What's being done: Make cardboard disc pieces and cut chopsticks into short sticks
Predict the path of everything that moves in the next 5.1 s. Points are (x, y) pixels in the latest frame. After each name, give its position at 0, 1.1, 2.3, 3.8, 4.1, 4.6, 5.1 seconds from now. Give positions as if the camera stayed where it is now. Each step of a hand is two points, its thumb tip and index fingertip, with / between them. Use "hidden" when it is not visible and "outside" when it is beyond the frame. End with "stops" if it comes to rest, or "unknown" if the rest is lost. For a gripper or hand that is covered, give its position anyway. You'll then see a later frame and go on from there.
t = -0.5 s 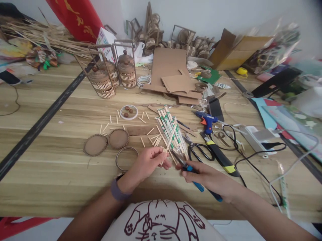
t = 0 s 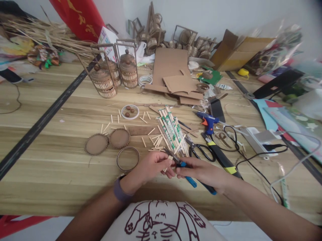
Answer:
blue-handled pliers: (186, 168) (184, 169) (184, 168) (180, 155) (178, 155) (195, 151) (181, 157)
bare wooden chopstick: (178, 149) (178, 152) (178, 152) (174, 155) (175, 155) (184, 155) (171, 164)
short wooden stick piece: (168, 163) (168, 166) (168, 164) hidden hidden (167, 155) (167, 161)
left hand: (176, 161)/(173, 170) (175, 164)/(172, 174) (174, 161)/(173, 169) (166, 158)/(165, 164) (164, 159)/(165, 161) (170, 154)/(168, 164) (175, 158)/(170, 168)
right hand: (174, 170)/(173, 175) (177, 178)/(173, 179) (177, 177)/(174, 175) (174, 154)/(175, 149) (173, 154)/(177, 153) (182, 151)/(183, 154) (174, 156)/(172, 156)

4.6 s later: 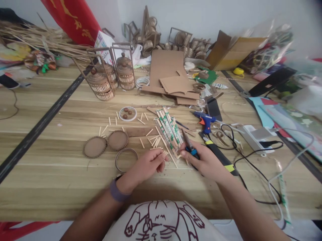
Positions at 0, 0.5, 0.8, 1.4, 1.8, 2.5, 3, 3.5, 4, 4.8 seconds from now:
blue-handled pliers: (192, 150) (178, 157) (178, 157) (180, 157) (169, 159) (173, 176) (173, 173) (183, 168) (180, 165) (180, 167)
bare wooden chopstick: (181, 155) (169, 164) (168, 166) (165, 157) (162, 160) (162, 144) (163, 146) (169, 149) (170, 153) (171, 155)
short wooden stick piece: (165, 155) (165, 162) (165, 162) (162, 162) (161, 162) (160, 156) (160, 156) (163, 159) (163, 161) (164, 163)
left hand: (167, 154)/(166, 164) (173, 158)/(168, 168) (174, 160)/(170, 169) (171, 155)/(169, 164) (170, 154)/(169, 158) (166, 150)/(167, 155) (165, 147)/(167, 154) (169, 156)/(170, 169) (170, 160)/(171, 172) (171, 161)/(167, 175)
right hand: (179, 151)/(180, 154) (172, 156)/(170, 156) (172, 158)/(165, 152) (169, 156)/(166, 145) (162, 163)/(162, 143) (167, 161)/(163, 163) (171, 181)/(165, 172) (185, 182)/(178, 174) (185, 181)/(172, 169) (184, 180)/(177, 175)

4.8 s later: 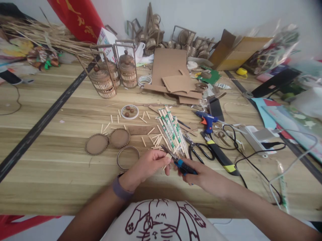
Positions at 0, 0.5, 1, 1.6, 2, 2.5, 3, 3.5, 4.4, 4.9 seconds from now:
blue-handled pliers: (182, 165) (182, 167) (192, 152) (175, 152) (168, 149) (187, 150) (166, 168) (176, 151) (177, 148) (167, 148)
bare wooden chopstick: (173, 153) (174, 152) (171, 147) (169, 155) (171, 154) (174, 154) (170, 155) (166, 156) (155, 144) (144, 136)
long bare wooden chopstick: hidden hidden (172, 154) (172, 154) (172, 154) (172, 154) (172, 154) (172, 154) (172, 154) (163, 140)
short wooden stick piece: (166, 161) (166, 160) (163, 153) (165, 153) (166, 154) (168, 154) (165, 155) (163, 156) (152, 143) (141, 135)
left hand: (173, 159)/(169, 174) (172, 159)/(168, 172) (169, 153)/(165, 166) (167, 156)/(167, 158) (158, 155)/(160, 157) (170, 152)/(169, 160) (175, 152)/(168, 161) (171, 150)/(170, 153) (159, 139)/(159, 146) (146, 131)/(149, 134)
right hand: (186, 178)/(178, 173) (182, 176)/(180, 176) (185, 159)/(183, 155) (175, 156)/(173, 151) (172, 155)/(169, 150) (178, 153)/(179, 155) (180, 165)/(165, 161) (168, 158)/(168, 148) (174, 151)/(176, 148) (172, 154)/(173, 150)

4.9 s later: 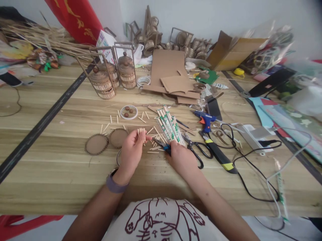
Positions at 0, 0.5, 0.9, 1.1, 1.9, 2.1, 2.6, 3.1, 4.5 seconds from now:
blue-handled pliers: (166, 147) (181, 141) (175, 140) (173, 141) (170, 148) (169, 148) (183, 153) (186, 167) (181, 165)
long bare wooden chopstick: (162, 139) (178, 135) (171, 136) (168, 139) (155, 132) (157, 131) (161, 131) (172, 141) (173, 146)
short wooden stick piece: (140, 135) (151, 131) (162, 154) (163, 155) (161, 154) (160, 153) (159, 152) (165, 159) (167, 164)
left hand: (145, 130)/(148, 134) (154, 136)/(158, 134) (169, 149)/(173, 158) (171, 151)/(175, 159) (164, 142)/(166, 149) (166, 145)/(167, 152) (167, 146)/(167, 155) (174, 156)/(176, 165) (176, 161)/(177, 172)
right hand: (171, 153)/(172, 149) (174, 146)/(174, 147) (165, 145)/(170, 148) (163, 147)/(169, 150) (160, 156)/(166, 145) (161, 155)/(167, 145) (176, 159)/(175, 158) (183, 175)/(175, 168) (180, 177)/(177, 174)

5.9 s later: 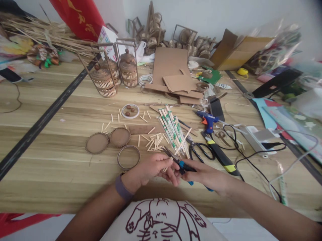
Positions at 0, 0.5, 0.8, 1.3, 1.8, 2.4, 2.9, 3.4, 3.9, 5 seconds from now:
blue-handled pliers: (183, 167) (183, 168) (183, 166) (193, 157) (175, 150) (189, 150) (170, 157) (168, 159) (164, 158) (191, 166)
long bare wooden chopstick: (180, 147) (180, 148) (181, 146) (174, 132) (185, 146) (196, 151) (184, 141) (173, 143) (168, 139) (172, 141)
short wooden stick piece: (168, 163) (168, 164) (168, 163) hidden hidden (168, 156) hidden hidden hidden (165, 155)
left hand: (177, 159)/(177, 170) (177, 159)/(177, 171) (178, 159)/(177, 170) (164, 149)/(165, 157) (162, 156)/(162, 158) (170, 155)/(169, 166) (170, 158)/(176, 155) (170, 160)/(176, 157) (165, 155)/(173, 157) (172, 150)/(171, 161)
right hand: (181, 177)/(175, 173) (182, 179)/(178, 176) (179, 175)/(179, 175) (188, 159)/(185, 156) (175, 152)/(175, 146) (180, 155)/(180, 152) (170, 161)/(167, 148) (167, 164)/(162, 147) (164, 163)/(160, 146) (185, 166)/(183, 170)

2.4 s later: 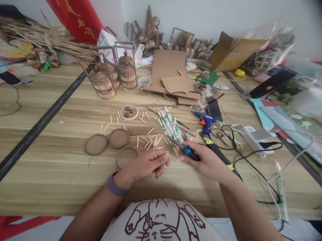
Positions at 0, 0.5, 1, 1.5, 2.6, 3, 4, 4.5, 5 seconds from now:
blue-handled pliers: (186, 150) (168, 157) (166, 160) (163, 158) (189, 165) (183, 165) hidden hidden (181, 164)
long bare wooden chopstick: (194, 151) (181, 141) (171, 143) (166, 139) (170, 141) (175, 148) stops
left hand: (168, 155)/(167, 166) (168, 158)/(174, 155) (168, 161)/(174, 157) (163, 155)/(171, 158) (170, 151)/(169, 161) (173, 155)/(174, 165) stops
right hand: (178, 155)/(178, 152) (168, 161)/(165, 148) (165, 165)/(160, 147) (162, 163)/(158, 147) (182, 166)/(181, 170) (176, 167)/(171, 166) unknown

